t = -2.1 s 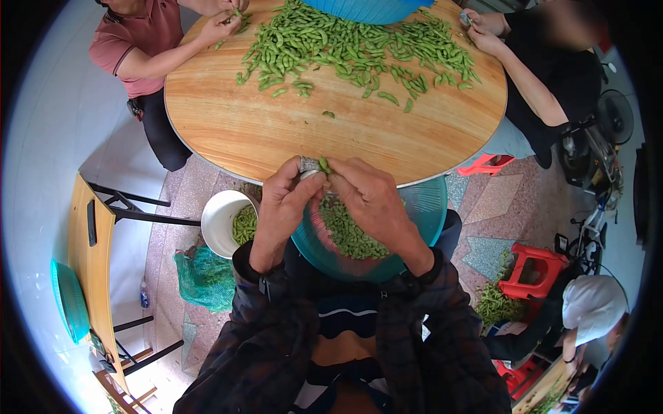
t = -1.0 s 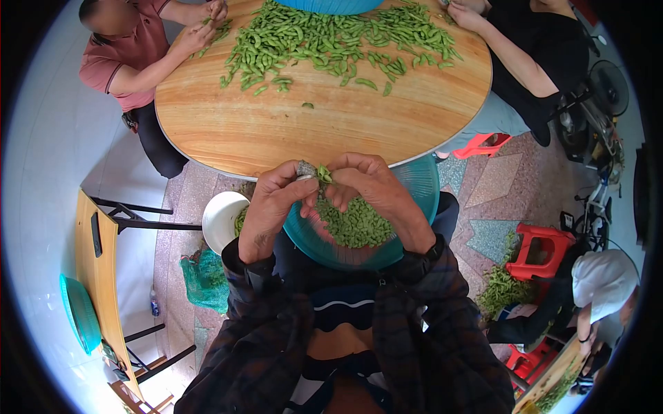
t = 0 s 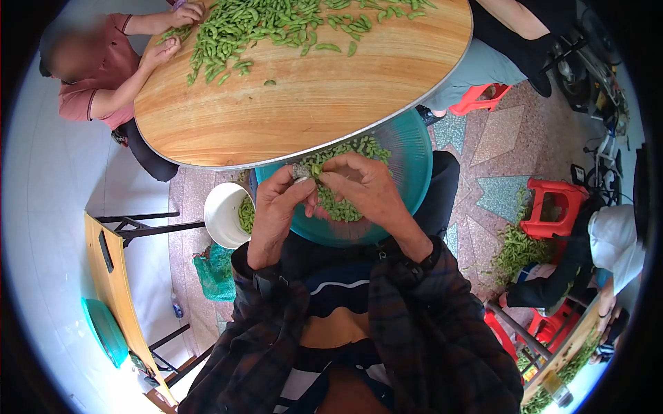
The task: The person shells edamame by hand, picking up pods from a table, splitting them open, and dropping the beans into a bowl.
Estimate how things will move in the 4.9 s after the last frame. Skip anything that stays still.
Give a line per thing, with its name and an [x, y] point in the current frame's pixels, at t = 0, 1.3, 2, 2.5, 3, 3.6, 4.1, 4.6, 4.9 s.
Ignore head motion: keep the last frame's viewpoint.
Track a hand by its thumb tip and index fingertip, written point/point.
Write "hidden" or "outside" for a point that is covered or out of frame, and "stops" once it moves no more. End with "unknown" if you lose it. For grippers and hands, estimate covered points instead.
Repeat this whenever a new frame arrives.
green edamame pod: [315, 171] [318, 179] [326, 186] [300, 195] hidden hidden hidden hidden hidden
left hand: [308, 182]/[316, 176] [316, 187]/[314, 191] [322, 197]/[318, 198] [294, 200]/[291, 204] [206, 225]/[211, 225] [193, 146]/[187, 137] [205, 125]/[200, 119] [204, 125]/[197, 121] [203, 126]/[195, 127]
right hand: [328, 175]/[328, 166] [330, 188]/[324, 168] [335, 188]/[329, 175] [340, 184]/[341, 177] [351, 190]/[352, 187] [264, 80]/[267, 75] [220, 52]/[223, 44] stops

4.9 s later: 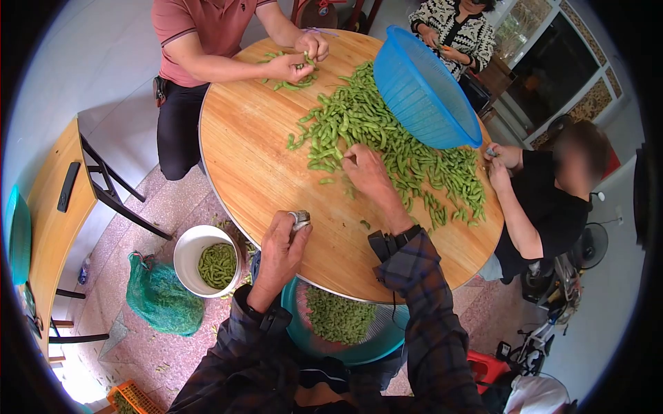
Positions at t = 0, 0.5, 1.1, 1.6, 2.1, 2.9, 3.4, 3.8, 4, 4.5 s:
green edamame pod: [343, 155] [354, 224] [365, 259] [368, 263] [370, 267] [372, 283] [373, 296] [377, 307] [381, 310] [354, 307]
left hand: [307, 229]/[299, 222] [342, 241]/[346, 237] [360, 270]/[364, 262] [363, 274]/[366, 272] [364, 276]/[368, 274] [363, 289]/[364, 290] [365, 304]/[363, 306] [369, 315]/[369, 316] [371, 317]/[369, 319] [346, 314]/[343, 316]
right hand: [346, 161]/[349, 153] [362, 238]/[360, 225] [372, 276]/[377, 259] [374, 280]/[381, 263] [374, 282]/[381, 267] [386, 284]/[370, 279] [380, 300]/[371, 295] [384, 309]/[375, 304] [387, 312]/[378, 308] [375, 324]/[366, 319]

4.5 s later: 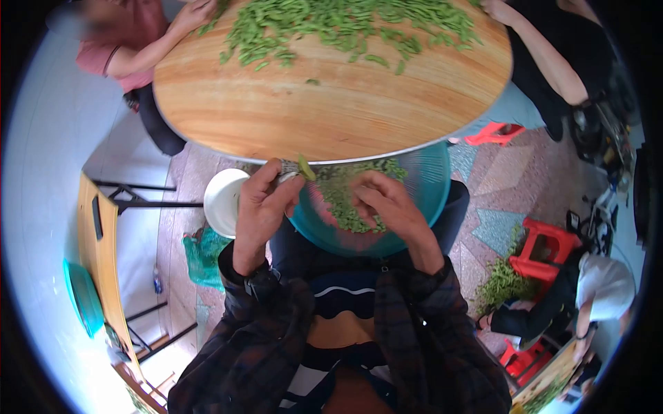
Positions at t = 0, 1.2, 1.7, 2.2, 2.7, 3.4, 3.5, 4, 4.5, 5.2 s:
green edamame pod: hidden hidden [258, 38] [277, 84] [283, 103] [293, 113] [286, 110] [301, 119] [314, 136] [323, 135]
left hand: [299, 179]/[297, 183] [236, 118]/[230, 114] [236, 117]/[230, 113] [260, 101]/[269, 97] [278, 116]/[286, 113] [285, 122]/[293, 124] [283, 120]/[290, 123] [294, 129]/[296, 134] [299, 141]/[306, 142] [316, 144]/[317, 149]
right hand: [360, 189]/[351, 185] [262, 35]/[266, 31] [258, 37]/[264, 32] [280, 78]/[276, 77] [299, 104]/[292, 95] [306, 116]/[295, 110] [299, 123]/[294, 102] [315, 127]/[308, 120] [328, 129]/[313, 139] [337, 136]/[330, 120]

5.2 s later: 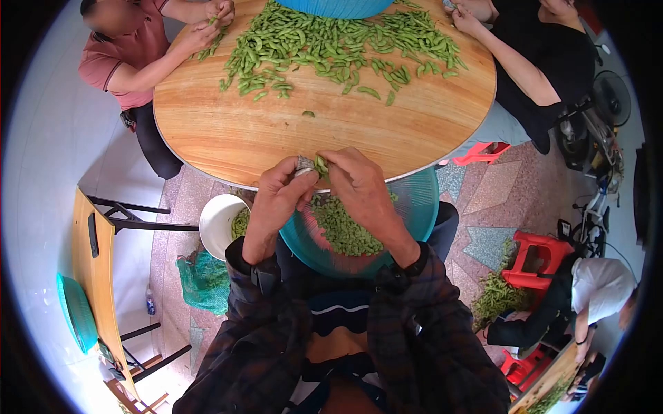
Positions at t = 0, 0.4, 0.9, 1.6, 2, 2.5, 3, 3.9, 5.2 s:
green edamame pod: [320, 166] [321, 166] [329, 175] [331, 175] [335, 177] [337, 177] [326, 181] hidden hidden
left hand: [314, 175]/[315, 179] [321, 178]/[323, 181] [319, 175]/[324, 178] [319, 177]/[323, 181] [330, 184]/[331, 188] [331, 181]/[333, 185] [315, 182]/[318, 186] [200, 229]/[204, 235] [251, 123]/[255, 122]
right hand: [333, 167]/[327, 152] [326, 171]/[320, 167] [337, 169]/[322, 167] [340, 175]/[331, 173] [341, 176]/[332, 175] [342, 178]/[333, 177] [358, 209]/[350, 204] [325, 118]/[326, 113] [288, 96]/[290, 89]

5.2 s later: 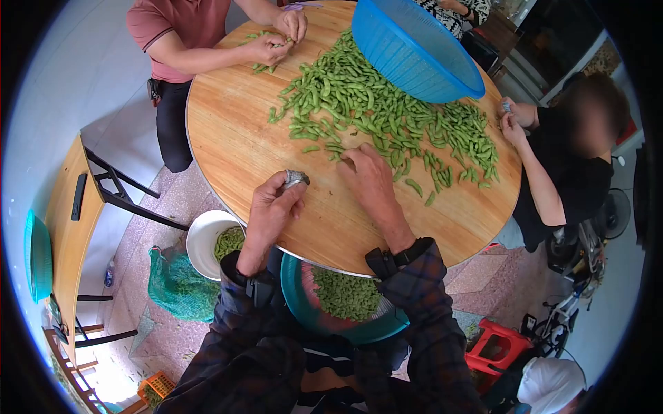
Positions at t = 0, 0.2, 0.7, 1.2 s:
green edamame pod: [337, 155] [334, 160] [319, 173] [318, 174]
left hand: [302, 185]/[305, 184] [312, 184]/[316, 184] [316, 185]/[320, 183] [316, 187]/[322, 182]
right hand: [344, 166]/[348, 159] [342, 170]/[346, 162] [332, 188]/[328, 172] [332, 189]/[327, 173]

